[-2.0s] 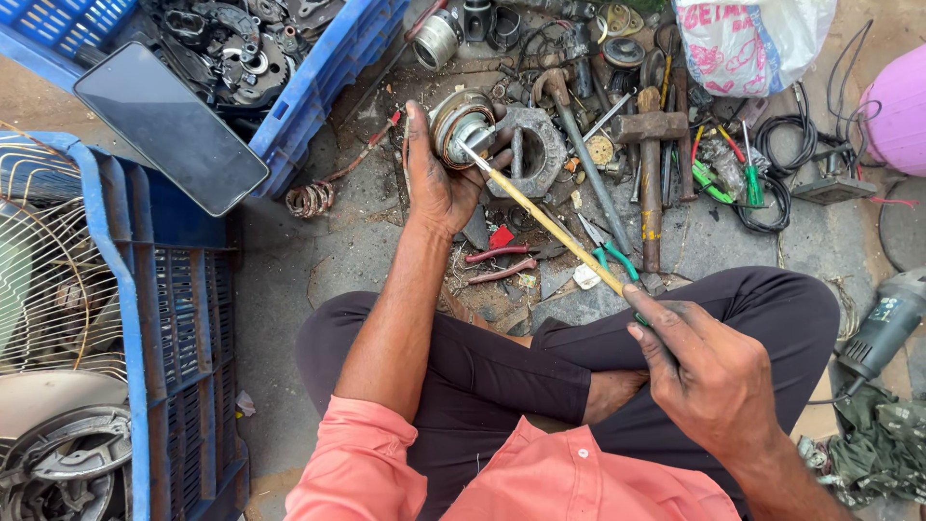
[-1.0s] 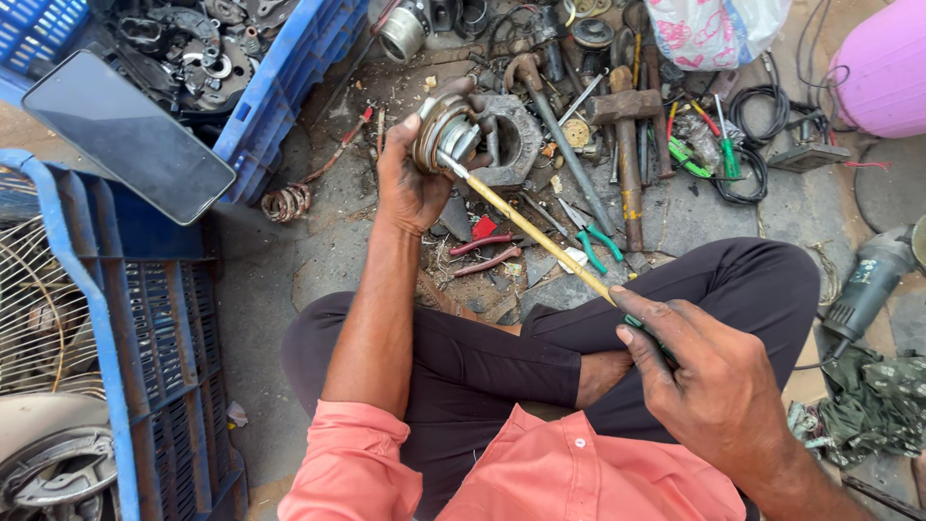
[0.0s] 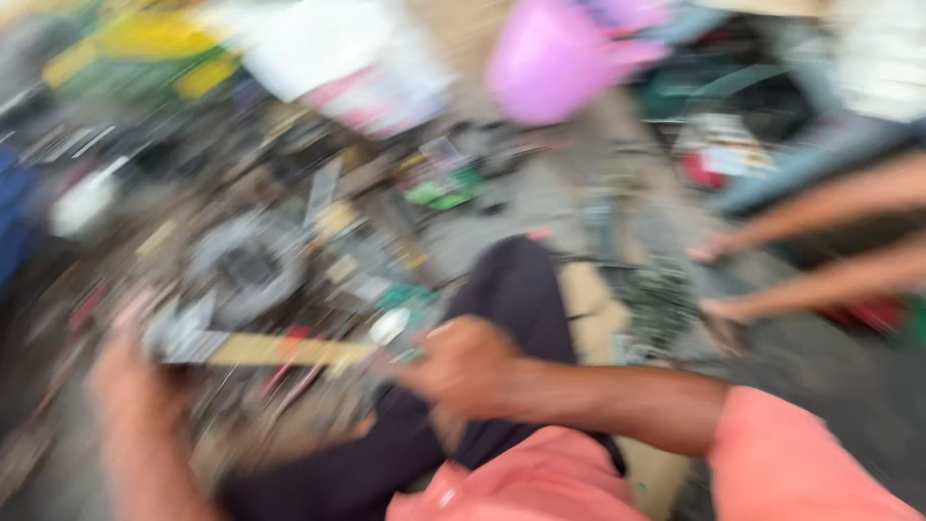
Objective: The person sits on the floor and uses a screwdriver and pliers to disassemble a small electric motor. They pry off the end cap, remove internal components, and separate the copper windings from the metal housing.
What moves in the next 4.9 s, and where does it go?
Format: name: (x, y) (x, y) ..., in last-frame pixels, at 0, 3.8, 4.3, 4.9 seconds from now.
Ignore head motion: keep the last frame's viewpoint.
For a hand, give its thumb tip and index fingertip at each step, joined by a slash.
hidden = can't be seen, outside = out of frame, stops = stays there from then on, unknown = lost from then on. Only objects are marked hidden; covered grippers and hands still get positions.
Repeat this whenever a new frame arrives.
round metal motor assembly: (176, 333) (235, 223) (188, 261) (191, 271)
long yellow-shaft screwdriver with green handle: (326, 352) (371, 224) (341, 224) (337, 221)
left hand: (209, 339)/(169, 278) (180, 203)/(193, 194) (125, 239)/(173, 217) (140, 262)/(184, 220)
right hand: (428, 385)/(373, 358) (399, 227)/(395, 221) (315, 233)/(306, 223) (285, 248)/(259, 234)

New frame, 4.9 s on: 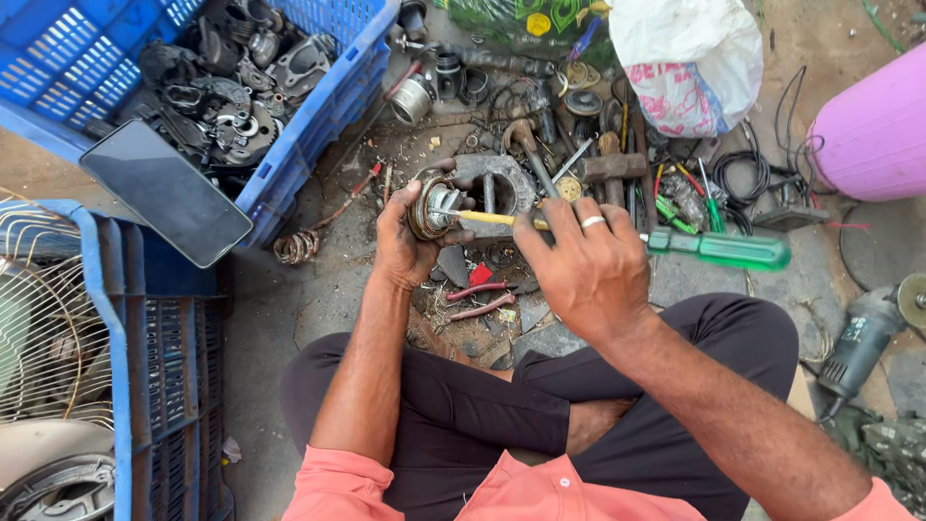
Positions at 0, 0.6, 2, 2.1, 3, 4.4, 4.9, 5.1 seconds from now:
round metal motor assembly: (435, 207) (442, 209) (454, 207) (452, 203) (458, 199) (449, 209) (437, 207) (431, 212)
long yellow-shaft screwdriver with green handle: (600, 233) (584, 255) (581, 276) (589, 267) (617, 247) (558, 322) (540, 318) (528, 335)
left hand: (411, 183)/(449, 163) (423, 190)/(445, 169) (436, 197)/(464, 161) (439, 200)/(462, 161) (477, 208)/(456, 166) (405, 186)/(460, 163) (392, 195)/(441, 167) (387, 200)/(430, 175)
right hand: (541, 234)/(529, 212) (578, 258)/(560, 236) (560, 273)/(547, 245) (563, 266)/(557, 246) (573, 236)/(563, 226) (550, 330)/(540, 323) (560, 392)/(560, 345) (557, 415)/(554, 367)

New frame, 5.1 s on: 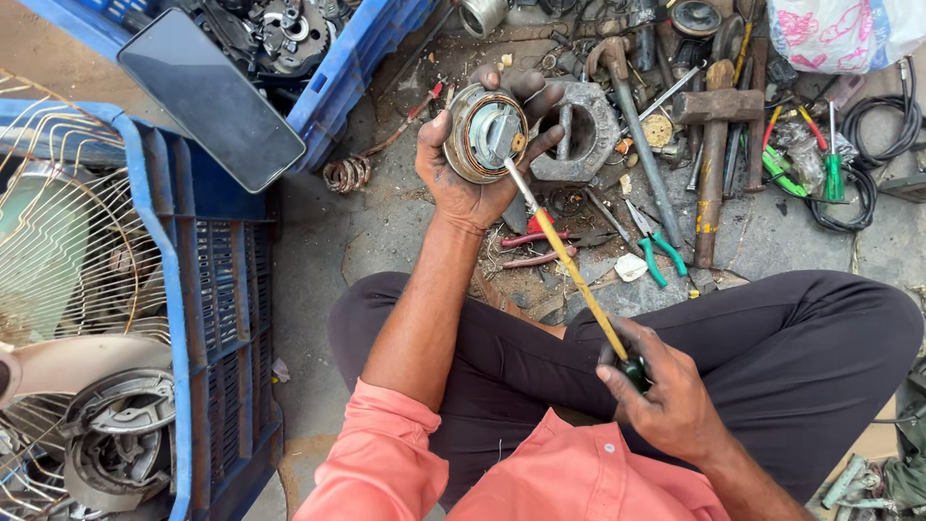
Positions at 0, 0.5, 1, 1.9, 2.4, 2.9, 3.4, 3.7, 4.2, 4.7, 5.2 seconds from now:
round metal motor assembly: (488, 135) (484, 137) (490, 135) (488, 137) (477, 136) (487, 149) (485, 138) (473, 136) (473, 129) (560, 177) (556, 171)
long yellow-shaft screwdriver with green handle: (582, 285) (567, 291) (564, 281) (562, 281) (565, 298) (575, 312) (565, 318) (542, 299) (589, 279) (611, 144) (625, 131)
left hand: (438, 117)/(490, 88) (431, 120)/(494, 88) (444, 115)/(493, 84) (453, 119)/(485, 93) (434, 116)/(475, 92) (454, 137)/(497, 111) (469, 131)/(483, 97) (437, 112)/(462, 95) (435, 116)/(486, 76) (538, 182)/(590, 131) (542, 178)/(582, 126)
right hand: (603, 372)/(607, 323) (600, 366)/(600, 320) (595, 359)/(599, 314) (598, 370)/(596, 313) (609, 379)/(590, 322) (631, 392)/(602, 334) (604, 400)/(587, 337) (578, 390)/(565, 329) (610, 377)/(617, 312) (539, 226)/(608, 156) (540, 216)/(594, 155)

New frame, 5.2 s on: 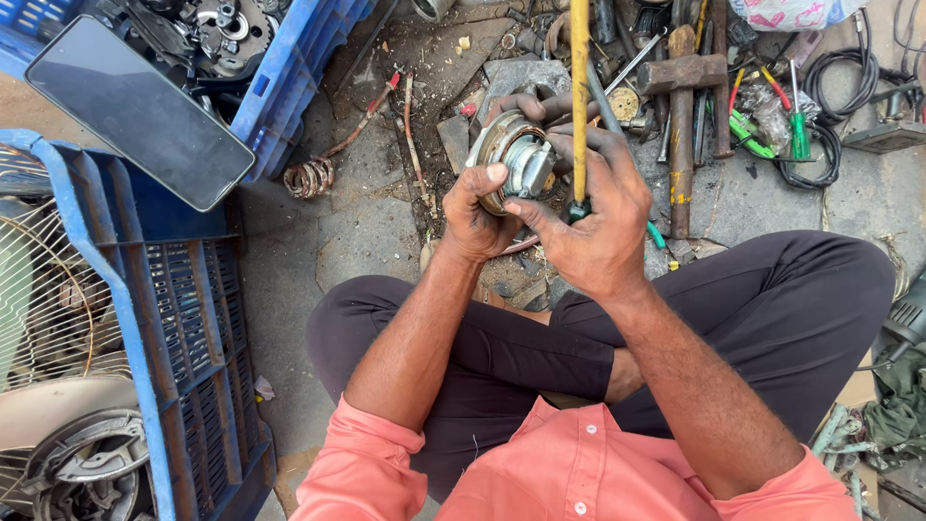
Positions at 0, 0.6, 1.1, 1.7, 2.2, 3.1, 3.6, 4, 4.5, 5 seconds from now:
round metal motor assembly: (514, 162) (527, 159) (527, 158) (513, 149) (544, 136) (545, 154) (460, 127) (448, 127) stops
long yellow-shaft screwdriver with green handle: (580, 116) (530, 107) (541, 116) (582, 107) (619, 107) (560, 129) (637, 166) (608, 178) stops
red-handled pincer pliers: (519, 243) (519, 243) (519, 243) (519, 243) (519, 243) (519, 243) (519, 243) (519, 243) (520, 237) (536, 268)
left hand: (500, 172)/(537, 113) (497, 134)/(539, 94) (499, 133)/(535, 102) (522, 159)/(509, 95) (517, 178)/(524, 83) (575, 209)/(536, 91) (453, 126)/(462, 70) (416, 125)/(458, 70) (414, 129)/(465, 79) (418, 127)/(468, 64)
right hand: (502, 210)/(551, 143) (527, 200)/(562, 127) (533, 201)/(558, 122) (544, 177)/(563, 167) (572, 156)/(567, 160) (570, 181)/(553, 156) (635, 181)/(649, 175) (542, 238)/(557, 245) (536, 234)/(547, 244) (563, 251)/(559, 260)

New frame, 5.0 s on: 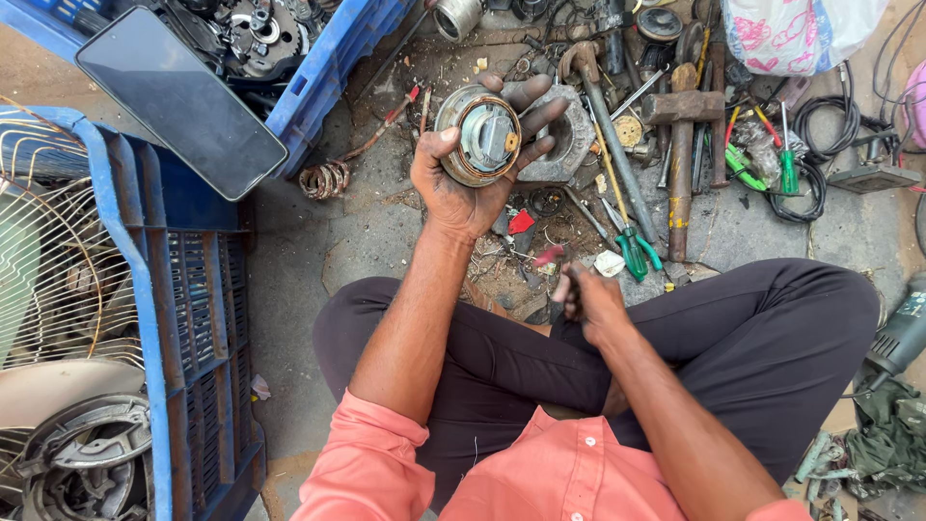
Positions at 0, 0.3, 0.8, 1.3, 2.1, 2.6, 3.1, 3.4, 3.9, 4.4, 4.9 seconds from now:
round metal motor assembly: (479, 136) (483, 133) (480, 137) (470, 135) (478, 137) (489, 141) (496, 142) (546, 188) (511, 160) (533, 168) (536, 170)
red-handled pincer pliers: (557, 271) (662, 255) (657, 188) (604, 216) (576, 265) (658, 246) (651, 271) (709, 274) (663, 318) hidden (660, 276)
left hand: (449, 133)/(499, 78) (453, 132)/(504, 85) (456, 135)/(497, 79) (444, 132)/(484, 78) (462, 138)/(488, 89) (476, 137)/(501, 92) (489, 146)/(508, 107) (544, 170)/(563, 163) (516, 154)/(527, 136) (526, 153)/(553, 137) (565, 155)/(550, 141)
right hand: (568, 265)/(563, 275) (635, 266)/(611, 255) (610, 212)/(608, 203) (596, 251)/(621, 202) (558, 300)/(557, 293) (606, 246)/(590, 224) (582, 296)/(568, 269) (589, 306)/(564, 268) (580, 353)/(539, 302) (582, 336)/(543, 259) (593, 330)/(561, 262)

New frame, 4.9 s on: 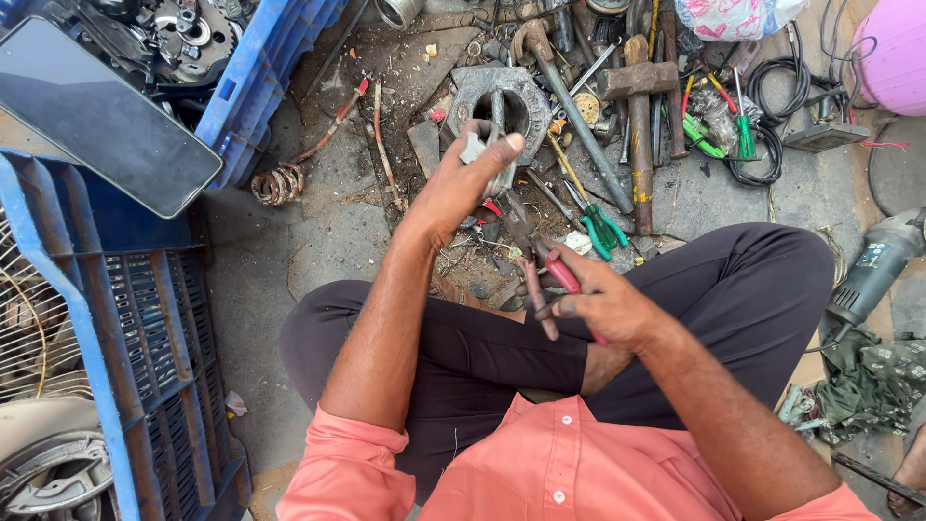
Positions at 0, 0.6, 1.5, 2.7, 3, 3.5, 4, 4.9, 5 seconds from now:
round metal motor assembly: (488, 159) (501, 163) (487, 160) (464, 163) (463, 161) (468, 155) (493, 187) (517, 178) (521, 176)
red-handled pincer pliers: (541, 263) (556, 262) (533, 265) (525, 249) (525, 250) (538, 230) (557, 258) (568, 253) (573, 250)
left hand: (513, 142)/(500, 129) (535, 165)/(481, 133) (511, 174)/(510, 127) (475, 168)/(471, 111) (467, 167)/(465, 109) (473, 148)/(484, 115) (517, 154)/(481, 147) (510, 179)/(546, 147) (521, 182)/(549, 151)
right hand: (559, 313)/(523, 249) (577, 308)/(544, 265) (526, 291)/(530, 279) (536, 275)/(535, 243) (538, 276)/(541, 252) (551, 261)/(543, 238) (562, 289)/(540, 277) (552, 278)/(560, 269) (553, 274)/(563, 266)

